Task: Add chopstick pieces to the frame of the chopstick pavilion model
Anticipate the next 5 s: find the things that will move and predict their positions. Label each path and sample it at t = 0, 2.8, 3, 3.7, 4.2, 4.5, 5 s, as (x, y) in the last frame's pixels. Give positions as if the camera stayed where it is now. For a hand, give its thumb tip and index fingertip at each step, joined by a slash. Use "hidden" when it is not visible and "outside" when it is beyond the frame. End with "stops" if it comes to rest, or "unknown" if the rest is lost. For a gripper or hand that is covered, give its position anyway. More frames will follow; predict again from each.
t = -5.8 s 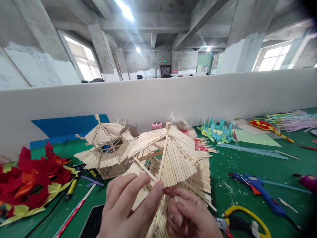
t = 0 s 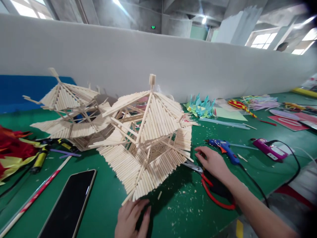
short chopstick piece: hidden (175, 147) (169, 139) (147, 124) (145, 120) (145, 119) (146, 117)
right hand: (197, 154)/(196, 151) (178, 144)/(171, 144) (175, 137)/(168, 137) (155, 126)/(145, 123) (154, 128)/(143, 124) (154, 129)/(144, 124) (157, 133)/(146, 118)

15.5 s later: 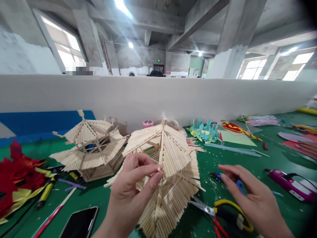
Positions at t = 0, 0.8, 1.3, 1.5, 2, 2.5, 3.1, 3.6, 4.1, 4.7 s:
short chopstick piece: (159, 169) (154, 165) stops
left hand: (158, 176)/(165, 168) (143, 180)/(146, 168) (156, 190)/(151, 174) (156, 186)/(154, 172) (155, 185)/(156, 174) (154, 184)/(157, 174) (155, 185)/(156, 174) (154, 186)/(152, 170) (154, 185)/(155, 171) (154, 185)/(157, 173)
right hand: (223, 179)/(220, 170) (161, 176)/(154, 173) stops

